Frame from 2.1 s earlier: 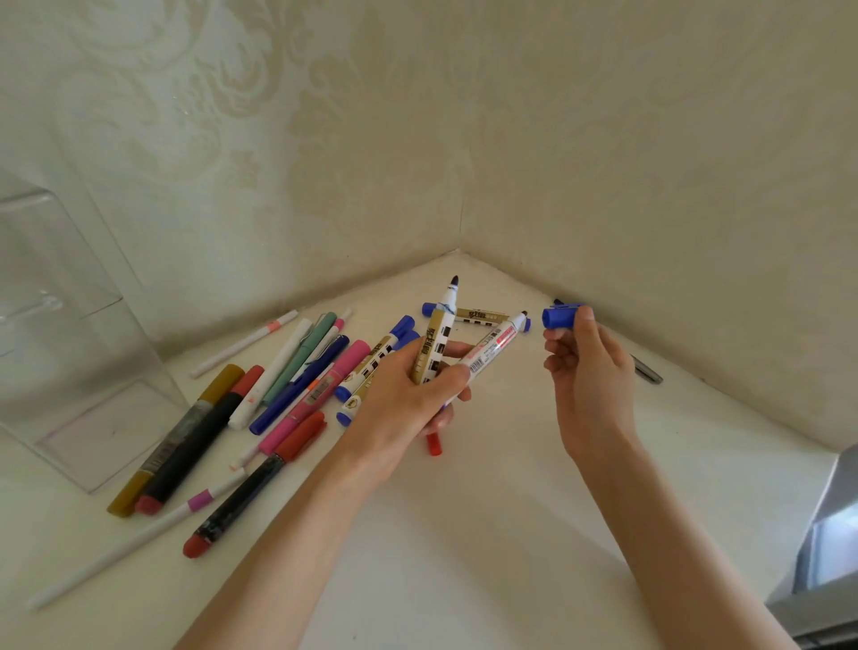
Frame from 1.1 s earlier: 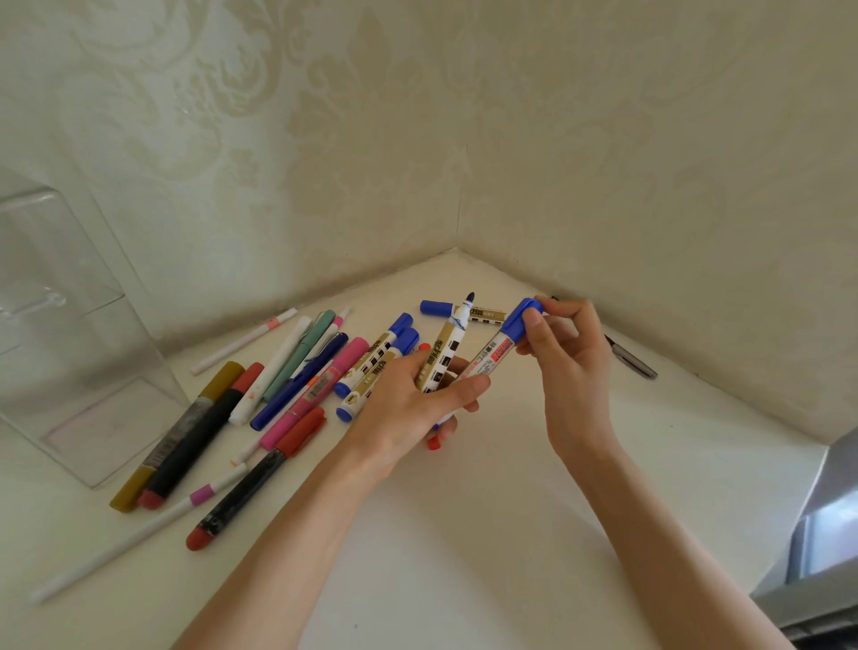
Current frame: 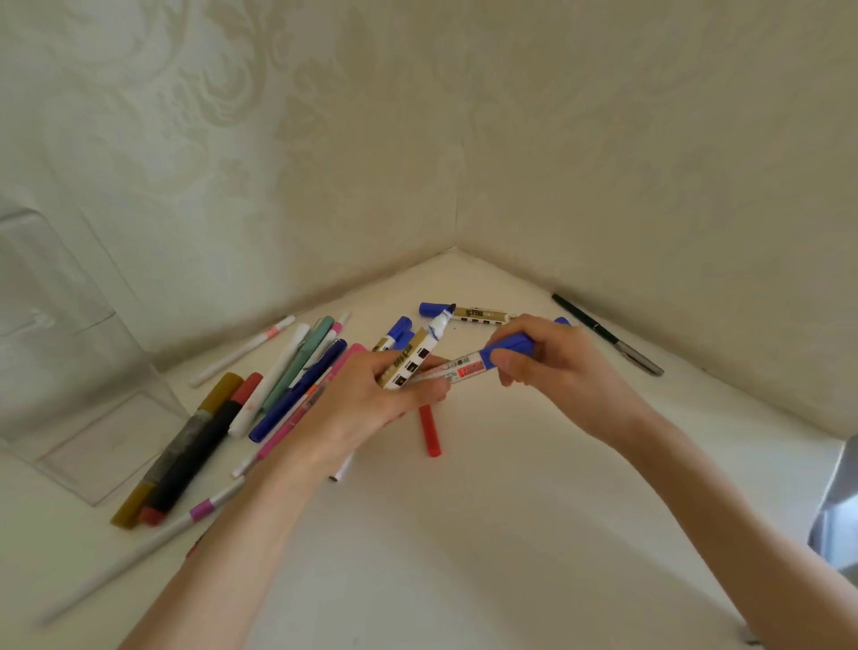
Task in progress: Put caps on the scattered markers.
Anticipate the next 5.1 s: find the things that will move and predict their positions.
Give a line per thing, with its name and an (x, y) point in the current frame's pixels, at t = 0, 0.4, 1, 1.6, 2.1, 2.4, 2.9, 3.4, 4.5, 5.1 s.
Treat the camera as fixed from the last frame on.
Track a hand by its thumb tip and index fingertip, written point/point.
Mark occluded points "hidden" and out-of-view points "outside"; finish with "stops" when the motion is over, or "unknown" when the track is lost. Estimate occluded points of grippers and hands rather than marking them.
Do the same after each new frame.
blue-capped whiteboard marker: (459, 369) (466, 374) (458, 371) (458, 399) (456, 417) (451, 417) (442, 361) (455, 377) (423, 400) (423, 400)
blue-capped whiteboard marker: (414, 354) (434, 357) (415, 347) (424, 368) (415, 373) (416, 374) (522, 307) (500, 413) (467, 411) (467, 411)
blue marker cap: (508, 350) (507, 363) (500, 357) (508, 399) (514, 427) (508, 426) (490, 320) (457, 348) hidden (445, 349)
blue marker cap: (563, 323) (563, 323) (545, 290) (472, 326) (469, 333) (463, 340) (580, 273) (511, 359) hidden hidden
red fountain pen: (429, 426) (429, 426) (429, 426) (429, 426) (429, 426) (429, 426) (429, 426) (429, 426) (398, 387) (383, 398)
red pen cap: hidden hidden hidden hidden hidden hidden hidden (415, 378) (425, 366) (468, 323)
left hand: (452, 376)/(456, 363) (458, 369)/(456, 384) (443, 356)/(437, 368) (449, 375)/(431, 385) (452, 377)/(441, 388) (447, 372)/(434, 379) (460, 370)/(461, 362) (489, 385)/(460, 359) (397, 394)/(385, 393) (389, 425)/(383, 406)
right hand: (490, 356)/(484, 358) (493, 343)/(478, 369) (541, 284)/(547, 270) (471, 320)/(487, 312) (469, 330)/(473, 313) (460, 341)/(462, 322) (580, 267)/(573, 254) (487, 350)/(501, 350) (429, 349)/(445, 366) (478, 310)/(477, 302)

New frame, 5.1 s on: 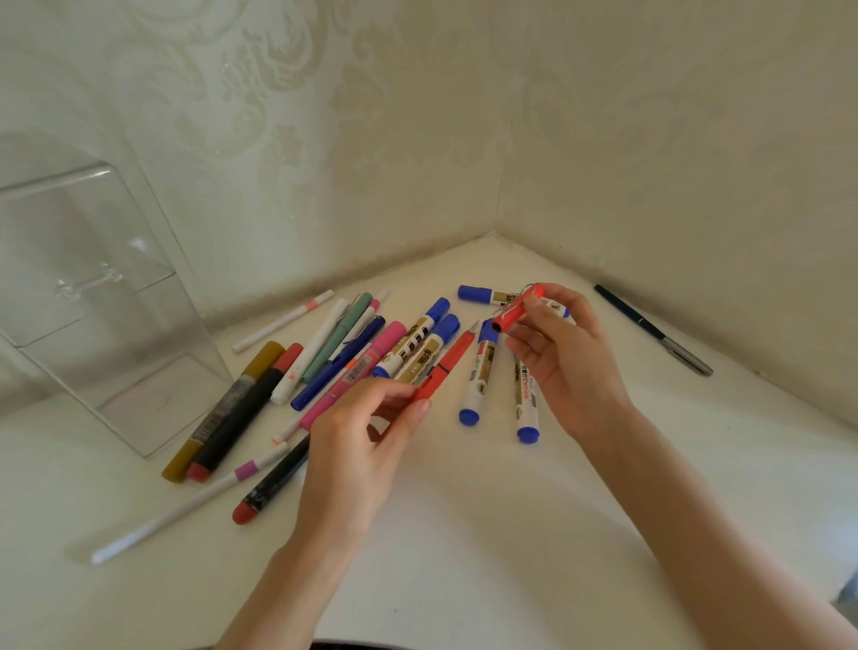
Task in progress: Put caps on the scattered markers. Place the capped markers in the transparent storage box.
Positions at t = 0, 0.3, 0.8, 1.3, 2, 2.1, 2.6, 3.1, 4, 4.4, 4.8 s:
blue-capped whiteboard marker: (479, 374) (479, 374) (479, 374) (479, 374) (479, 374) (479, 374) (479, 374) (459, 370) (450, 388) stops
blue marker cap: (488, 332) (488, 332) (488, 332) (488, 332) (488, 332) (488, 332) (488, 332) (475, 334) stops
blue-capped whiteboard marker: (412, 338) (412, 338) (412, 338) (412, 338) (412, 338) (412, 338) (412, 338) (431, 322) (400, 334) stops
blue-capped whiteboard marker: (426, 352) (426, 352) (426, 352) (426, 352) (426, 352) (426, 352) (426, 352) (432, 375) (418, 376) stops
red fountain pen: (436, 375) (435, 384) (410, 371) (423, 378) (450, 353) (470, 341) (540, 350) (524, 363) stops
red pen cap: (519, 307) (524, 311) (512, 319) (514, 331) (487, 308) (490, 296) (537, 334) (525, 333) stops
transparent storage box with hinged lid: (94, 302) (94, 302) (94, 302) (94, 302) (94, 302) (94, 302) (94, 302) (94, 302) (135, 328) (96, 333) (86, 331)
mustard yellow marker: (223, 410) (223, 410) (223, 410) (223, 410) (223, 410) (223, 410) (223, 410) (285, 342) (180, 405) stops
black marker with coral ends: (245, 411) (245, 411) (245, 411) (245, 411) (245, 411) (245, 411) (245, 411) (306, 346) (268, 389) stops
white fountain pen: (310, 351) (310, 351) (310, 351) (310, 351) (310, 351) (310, 351) (310, 351) (328, 331) hidden hidden (317, 363)
dark blue fountain pen: (338, 362) (338, 362) (338, 362) (338, 362) (338, 362) (338, 362) (338, 362) (366, 349) (322, 393) stops
pink highlighter: (354, 374) (354, 374) (354, 374) (354, 374) (354, 374) (354, 374) (354, 374) (401, 336) (364, 343) stops
thin white pen with orange band: (292, 426) (292, 426) (292, 426) (292, 426) (292, 426) (292, 426) (292, 426) (373, 359) (381, 386) stops
black marker with red cap: (279, 477) (279, 477) (279, 477) (279, 477) (279, 477) (279, 477) (279, 477) (385, 410) (383, 423) stops
thin white pen with purple band: (192, 501) (192, 501) (192, 501) (192, 501) (192, 501) (192, 501) (243, 472) (367, 393) (287, 451) stops
thin white pen with navy band: (408, 407) (408, 407) (408, 407) (408, 407) (408, 407) (408, 407) (408, 407) (444, 430) (364, 478) stops
left hand: (435, 404)/(427, 385) (433, 405)/(426, 385) (397, 392)/(395, 365) (408, 391)/(408, 371) (442, 364)/(447, 377) (464, 357)/(472, 379) (241, 473)/(224, 423) (345, 379)/(335, 343) (61, 330)/outside outside outside
right hand: (528, 295)/(526, 286) (527, 304)/(517, 270) (506, 328)/(508, 311) (499, 347)/(502, 314) (478, 329)/(495, 275) (479, 319)/(490, 258) (537, 347)/(539, 322) (430, 373)/(443, 323) (148, 300)/(136, 235) (103, 242)/(61, 214) (28, 23)/outside

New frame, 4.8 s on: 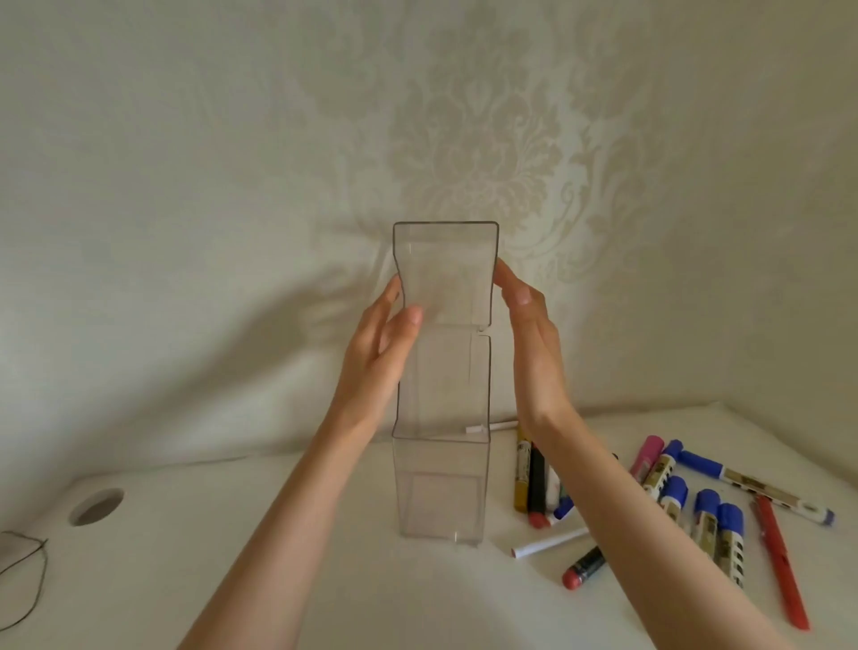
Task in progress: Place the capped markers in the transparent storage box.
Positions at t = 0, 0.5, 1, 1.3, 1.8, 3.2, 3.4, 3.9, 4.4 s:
transparent storage box with hinged lid: (444, 415) (443, 419) (443, 434) (449, 439) stops
mustard yellow marker: (521, 469) (521, 469) (521, 469) (528, 475) (589, 400) (451, 482) stops
black marker with coral ends: (538, 485) (538, 485) (538, 485) (544, 497) (588, 436) (417, 454) stops
white fountain pen: (552, 488) (552, 488) (552, 488) (552, 488) (552, 488) (552, 488) (552, 488) (568, 481) (550, 441)
teal fountain pen: (588, 470) (588, 470) (588, 470) (588, 470) (588, 470) (588, 470) (588, 470) (574, 461) (553, 459)
dark blue fountain pen: (566, 507) (566, 507) (566, 507) (566, 507) (566, 507) (566, 507) (566, 507) (617, 477) (630, 478)
left hand: (417, 311)/(405, 276) (421, 331)/(398, 288) (474, 503)/(395, 420) (458, 490)/(387, 429) (437, 461)/(400, 431) (583, 480)/(568, 459) (585, 446)/(542, 427) (573, 442)/(546, 443) (554, 435)/(534, 431)
right hand: (516, 283)/(490, 256) (488, 279)/(487, 258) (530, 438)/(561, 447) (523, 459)/(542, 441) (564, 395)/(564, 406) (624, 456)/(622, 460) (585, 445)/(608, 462) (589, 445)/(606, 454) (594, 445)/(608, 449)

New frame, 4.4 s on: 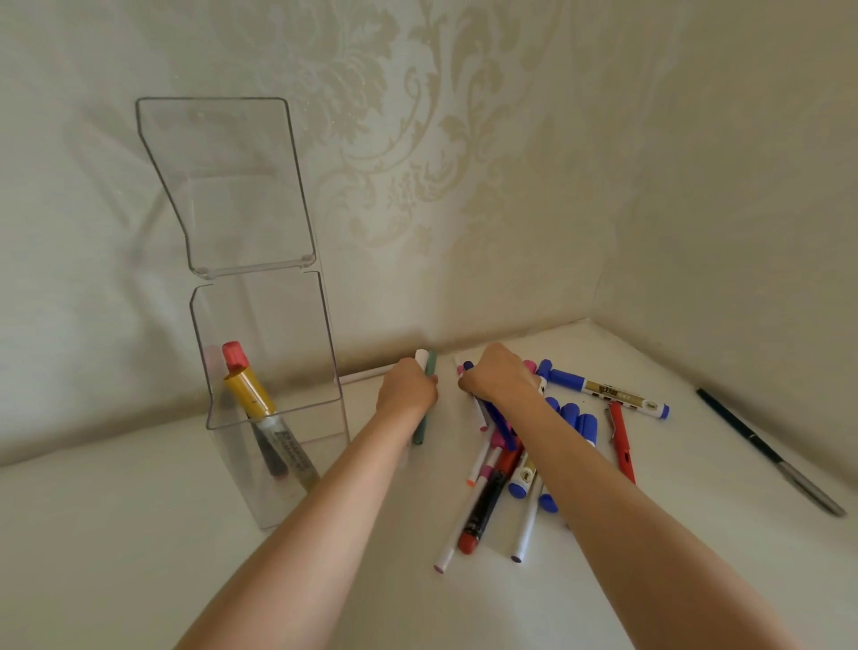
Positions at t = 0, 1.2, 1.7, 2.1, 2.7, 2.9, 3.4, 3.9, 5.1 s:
mustard yellow marker: (273, 430) (273, 430) (273, 430) (273, 430) (273, 430) (273, 430) (282, 447) (268, 406) (268, 406)
white fountain pen: (418, 382) (107, 328) (221, 486) (258, 488) stops
teal fountain pen: (424, 399) (138, 266) (207, 372) (227, 471) (229, 474) (231, 474) (232, 474) (227, 467) (250, 484)
dark blue fountain pen: (493, 409) (334, 297) (312, 350) (300, 363) (316, 428) (317, 450) stops
thin white pen with pink band: (471, 393) (325, 219) (290, 287) (273, 312) (314, 428) stops
left hand: (431, 372)/(413, 371) (170, 228)/(159, 237) (237, 356)/(217, 368) (221, 370)/(204, 397) (228, 385)/(218, 401) (227, 389)/(219, 405) (218, 387)/(220, 408) (205, 385)/(201, 404) (459, 413)/(451, 387)
right hand: (470, 377)/(481, 380) (320, 238)/(321, 237) (281, 302)/(294, 305) (265, 325)/(279, 329) (292, 348)/(297, 329) (285, 342)/(260, 336) (248, 386)/(252, 362) (286, 316)/(237, 302) (530, 383)/(550, 404)

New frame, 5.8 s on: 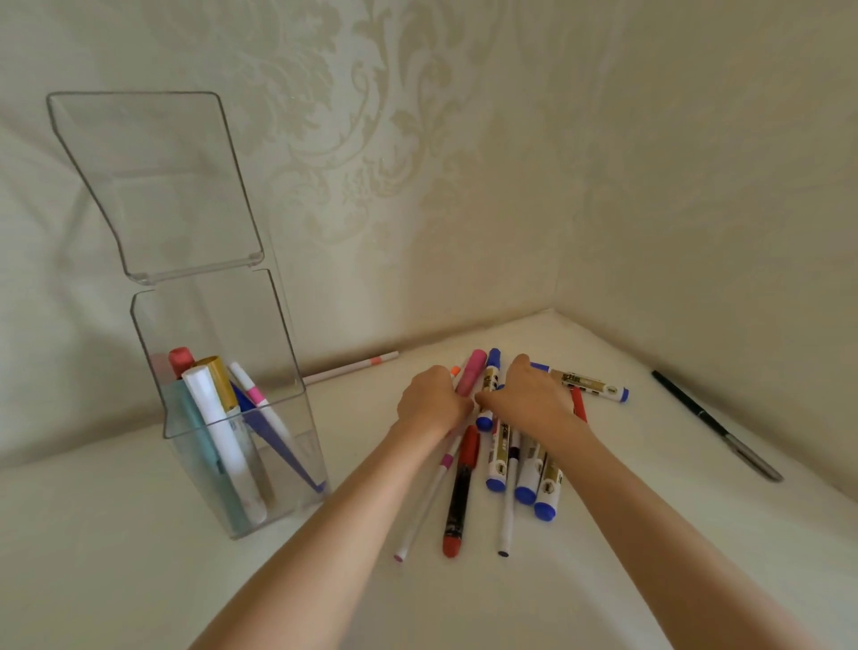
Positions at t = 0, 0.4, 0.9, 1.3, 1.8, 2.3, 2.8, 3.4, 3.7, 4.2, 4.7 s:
blue-capped whiteboard marker: (551, 482) (551, 482) (551, 482) (551, 482) (551, 482) (551, 482) (551, 482) (551, 482) (551, 482) (551, 482) (579, 490)
blue marker cap: (520, 466) (520, 466) (520, 466) (520, 466) (520, 466) (520, 466) (520, 466) (520, 466) (531, 446) (541, 427) (547, 415)
blue-capped whiteboard marker: (488, 389) (474, 369) (417, 249) (373, 241) (328, 178) (228, 235) (211, 327) (227, 392) (233, 414) (267, 426) (267, 426)
blue-capped whiteboard marker: (500, 445) (505, 453) (412, 387) (364, 392) (303, 375) (206, 393) (242, 446) (268, 464) (283, 456) stops
red fountain pen: (579, 406) (579, 406) (579, 406) (579, 406) (579, 406) (579, 406) (579, 406) (579, 406) (579, 406) (579, 406) (581, 467)
pink highlighter: (469, 377) (425, 345) (126, 221) (211, 339) (249, 458) (231, 465) stops
thin white pen with orange band: (454, 377) (413, 351) (149, 250) (222, 397) (215, 494) stops
left hand: (466, 395)/(451, 395) (430, 355)/(433, 361) (215, 232)/(207, 233) (256, 334)/(233, 333) (262, 360)/(243, 369) (241, 432)/(203, 361) (224, 437)/(197, 365) (243, 339)/(236, 290) (232, 359)/(233, 332) (447, 397)/(443, 384) (489, 442)/(444, 418)
right hand: (480, 393)/(513, 377) (483, 380)/(483, 388) (427, 268)/(420, 265) (392, 268)/(385, 258) (353, 229)/(345, 211) (247, 290)/(249, 261) (250, 357)/(244, 259) (228, 379)/(254, 358) (412, 307)/(413, 286) (549, 401)/(557, 391) (530, 432)/(560, 443)

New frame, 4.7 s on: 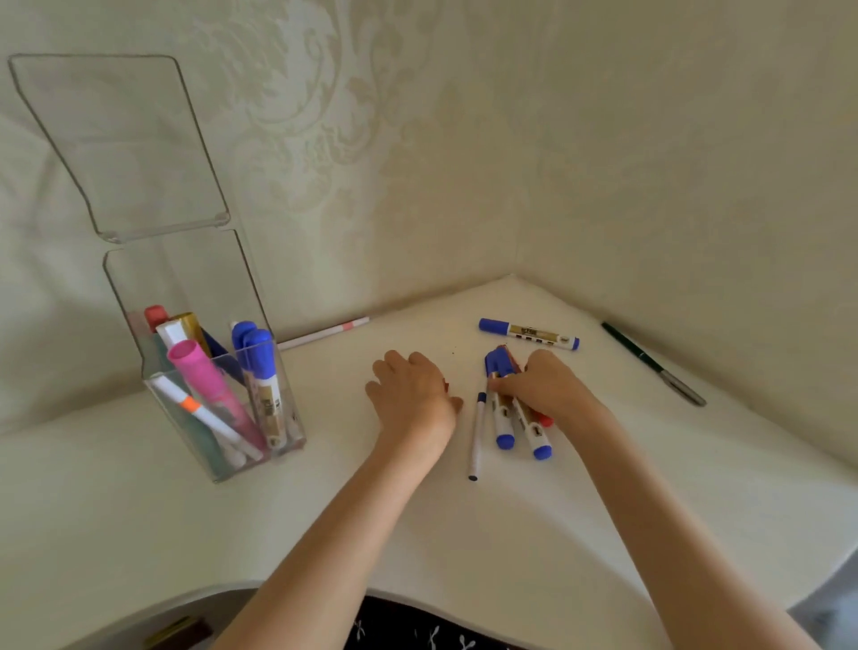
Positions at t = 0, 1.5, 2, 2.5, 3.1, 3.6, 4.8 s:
blue-capped whiteboard marker: (524, 409) (117, 249) (180, 322) (255, 383) stops
blue marker cap: (493, 365) (493, 365) (493, 365) (493, 365) (493, 365) (493, 365) (475, 357)
blue marker cap: (505, 362) (58, 155) (170, 304) (247, 362) stops
red fountain pen: (532, 399) (245, 229) (237, 247) (248, 290) (257, 326) stops
red pen cap: hidden (260, 179) (274, 211) (265, 266) (257, 321) stops
black marker with red cap: hidden (8, 199) (126, 305) (55, 347) (164, 207) (225, 283) hidden
thin white pen with purple band: hidden (22, 336) (50, 396) (72, 443) (25, 287) (129, 305) hidden
left hand: (454, 388)/(412, 370) (116, 164)/(99, 187) (195, 303)/(167, 289) (117, 289)/(133, 302) (103, 204)/(121, 193) (113, 233)/(152, 222) (479, 393)/(451, 394)
right hand: (491, 378)/(517, 386) (251, 219)/(227, 221) (224, 258)/(274, 140) (185, 292)/(238, 331) (193, 129)/(204, 161) (214, 239)/(252, 218) (477, 363)/(497, 350)

